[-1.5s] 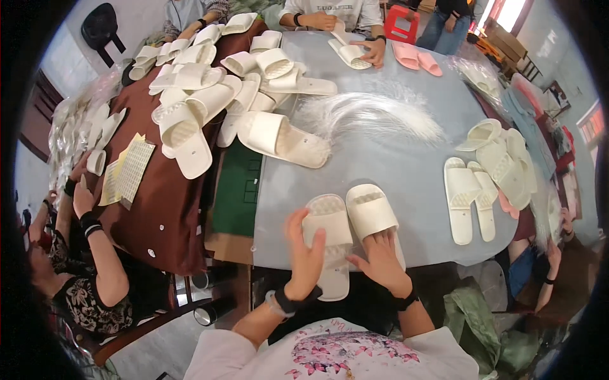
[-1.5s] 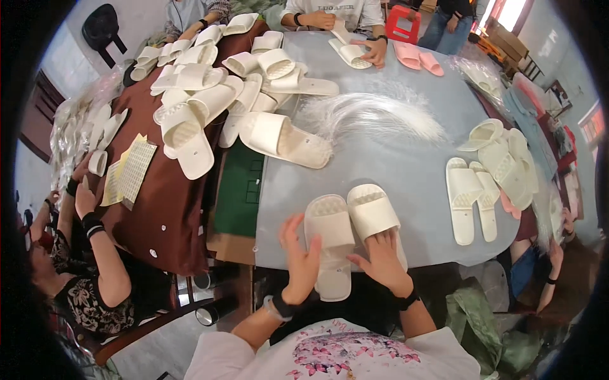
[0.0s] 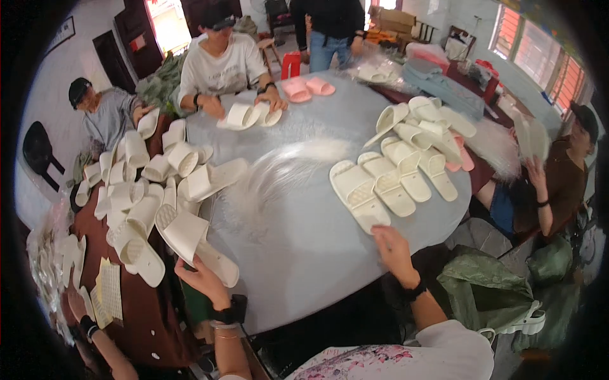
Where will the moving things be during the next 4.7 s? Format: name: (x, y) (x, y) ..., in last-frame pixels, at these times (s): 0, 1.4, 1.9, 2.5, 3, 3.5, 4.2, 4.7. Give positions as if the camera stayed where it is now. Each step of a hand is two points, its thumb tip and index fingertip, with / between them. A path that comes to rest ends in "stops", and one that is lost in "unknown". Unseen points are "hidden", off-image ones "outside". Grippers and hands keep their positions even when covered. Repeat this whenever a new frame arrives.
cream slide slipper: (196, 245) (200, 330) (237, 276) (396, 187) (420, 161) (413, 166) stops
cream slide slipper: hidden (226, 289) (320, 253) (386, 206) (423, 176) (420, 182) stops
cream slide slipper: hidden (199, 226) (199, 226) (199, 226) (199, 226) (201, 221) (250, 257) (278, 292)
cream slide slipper: hidden (214, 217) (214, 217) (214, 217) (214, 217) (218, 214) (272, 266) (299, 269)
left hand: (196, 255)/(188, 255) (232, 342)/(202, 339) (237, 300)/(229, 294) (293, 289)/(294, 281) (280, 274)/(269, 262) (206, 221)/(212, 225) (242, 268)/(250, 261) (301, 304)/(273, 281)
right hand: (378, 236)/(378, 228) (267, 236)/(264, 222) (341, 262)/(323, 263) (398, 205)/(407, 194) (429, 163)/(450, 161) (359, 252)/(358, 237) (349, 263)/(349, 244) (308, 298)/(309, 262)

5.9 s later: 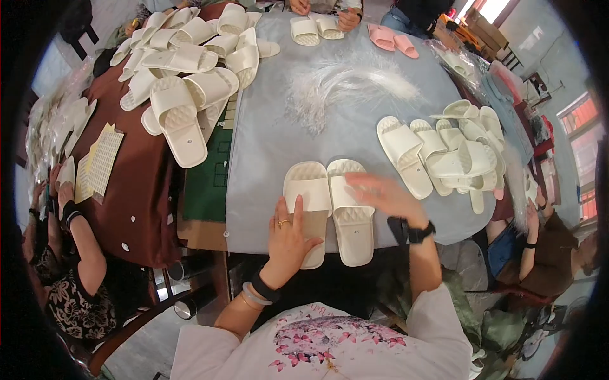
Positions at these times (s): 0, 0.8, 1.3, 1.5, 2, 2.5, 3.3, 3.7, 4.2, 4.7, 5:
cream slide slipper: (306, 211) (311, 209) (312, 209) (314, 211) (314, 211) (314, 211) (308, 208) (308, 206) (310, 210) (316, 231) (316, 231)
thin clear plastic tie: hidden hidden hidden (320, 252) (324, 271) (354, 289) (316, 197) (320, 194) (333, 177) (360, 214) (358, 199)
left hand: (322, 242)/(302, 197) (323, 240)/(304, 199) (320, 240)/(297, 200) (316, 244)/(298, 205) (249, 218)/(261, 220) (310, 249)/(319, 258) (318, 203)/(325, 206) (313, 201)/(321, 203) (313, 217)/(317, 211) (347, 217)/(352, 209) (354, 168)/(351, 164)
right hand: (364, 191)/(355, 173) (343, 214)/(339, 210) (315, 303)/(314, 302) (335, 252)/(331, 252) (399, 229)/(395, 229) (401, 226)/(396, 224) (313, 180)/(314, 183) (316, 175)/(317, 177) (350, 151)/(345, 151) (374, 218)/(369, 214) (363, 233)/(357, 231)

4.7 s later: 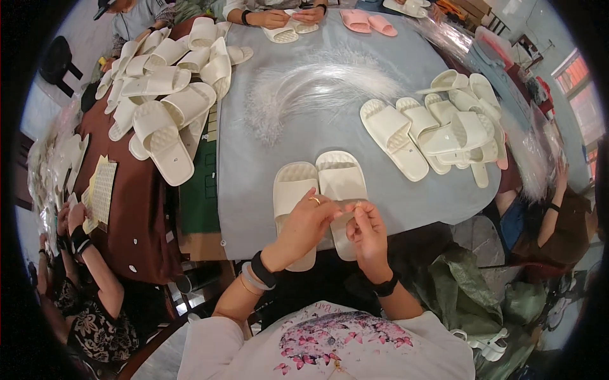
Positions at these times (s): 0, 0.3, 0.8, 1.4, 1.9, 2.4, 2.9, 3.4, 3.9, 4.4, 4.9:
cream slide slipper: (344, 198) (344, 198) (348, 212) (347, 210) (339, 216) stops
thin clear plastic tie: (345, 209) (343, 193) (336, 204) (336, 202) (339, 180) (321, 166) (322, 170) (322, 172) (320, 171) (315, 170) (314, 173)
left hand: (332, 214)/(336, 205) (331, 162)/(328, 158) (346, 192)/(339, 185) (347, 188)/(339, 185) (336, 152)/(333, 151) (313, 152)/(312, 147) (323, 172)/(327, 173) (328, 177)/(331, 174) (312, 173)/(310, 169) (305, 171)/(310, 168) (302, 170)/(310, 175)
right hand: (360, 211)/(355, 208) (354, 227)/(348, 225) (343, 211)/(341, 204) (341, 204)/(342, 194) (362, 216)/(360, 210) (341, 159)/(335, 157) (327, 173)/(322, 168) (327, 173)/(324, 171) (331, 172)/(329, 167) (323, 177)/(323, 175) (322, 178)/(322, 176)

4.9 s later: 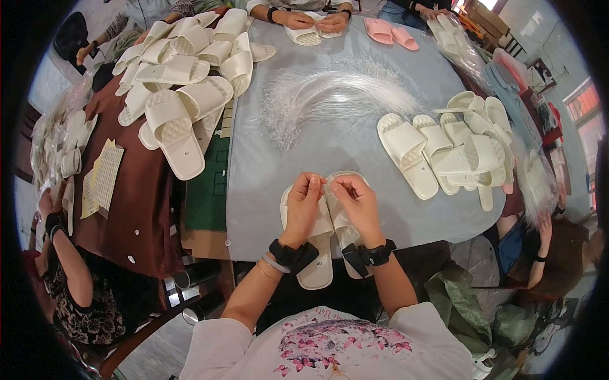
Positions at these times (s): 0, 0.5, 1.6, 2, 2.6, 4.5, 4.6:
cream slide slipper: (347, 226) (347, 226) (347, 226) (347, 226) (354, 223) (454, 132) (454, 132)
cream slide slipper: (174, 134) (174, 134) (174, 134) (174, 134) (174, 134) (187, 160) (191, 165)
left hand: (316, 176)/(324, 182) (318, 177)/(326, 181) (326, 184)/(328, 182) (330, 185)/(332, 184) (273, 204)/(243, 188) (191, 174)/(196, 168) (197, 182)/(201, 176)
right hand: (335, 186)/(336, 184) (334, 187)/(334, 185) (334, 189)/(334, 186) (337, 187)/(335, 183) (364, 230)/(366, 223) (415, 221)/(418, 206) (412, 222)/(414, 208)

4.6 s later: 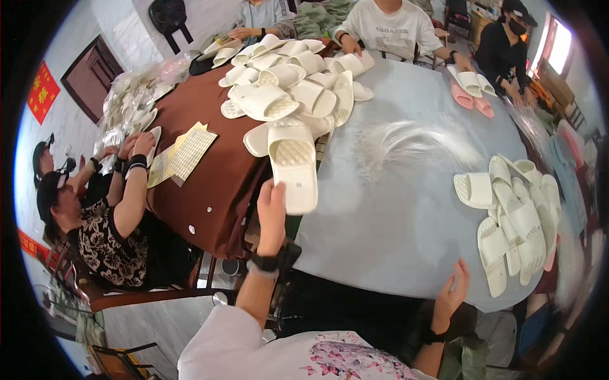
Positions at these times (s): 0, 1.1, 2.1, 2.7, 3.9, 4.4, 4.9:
cream slide slipper: (293, 169) (335, 223) (354, 249) stops
cream slide slipper: (290, 141) (391, 270) (387, 257) (394, 258) stops
left hand: (282, 186)/(287, 182) (353, 240)/(352, 227) (386, 200)/(390, 184) (385, 208)/(381, 169) unknown
right hand: (455, 276)/(461, 264) (398, 280)/(416, 256) (396, 262)/(412, 234) (428, 211)/(426, 204) (504, 168)/(507, 172) (544, 198)/(549, 202) (579, 245)/(580, 251)

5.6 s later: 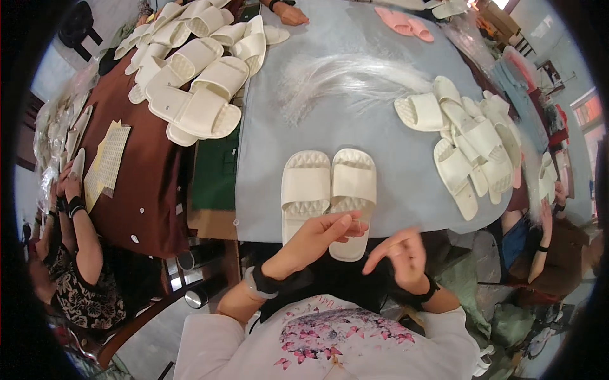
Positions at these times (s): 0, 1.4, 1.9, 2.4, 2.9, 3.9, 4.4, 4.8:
thin clear plastic tie: (376, 237) (328, 289) (326, 281) (342, 277) (331, 191) (327, 181) (357, 176) (344, 190)
left hand: (344, 217)/(355, 212) (284, 250)/(287, 251) (273, 259)/(276, 262) (297, 233)/(304, 234) (311, 202)/(320, 202) (317, 201)/(315, 188) (350, 146)/(349, 144) (353, 178)/(347, 174)
right hand: (397, 247)/(392, 243) (369, 247)/(367, 250) (379, 230)/(376, 234) (374, 219)/(371, 222) (347, 160)/(344, 162) (361, 167)/(352, 165) (368, 211)/(359, 208) (344, 205)/(338, 209)

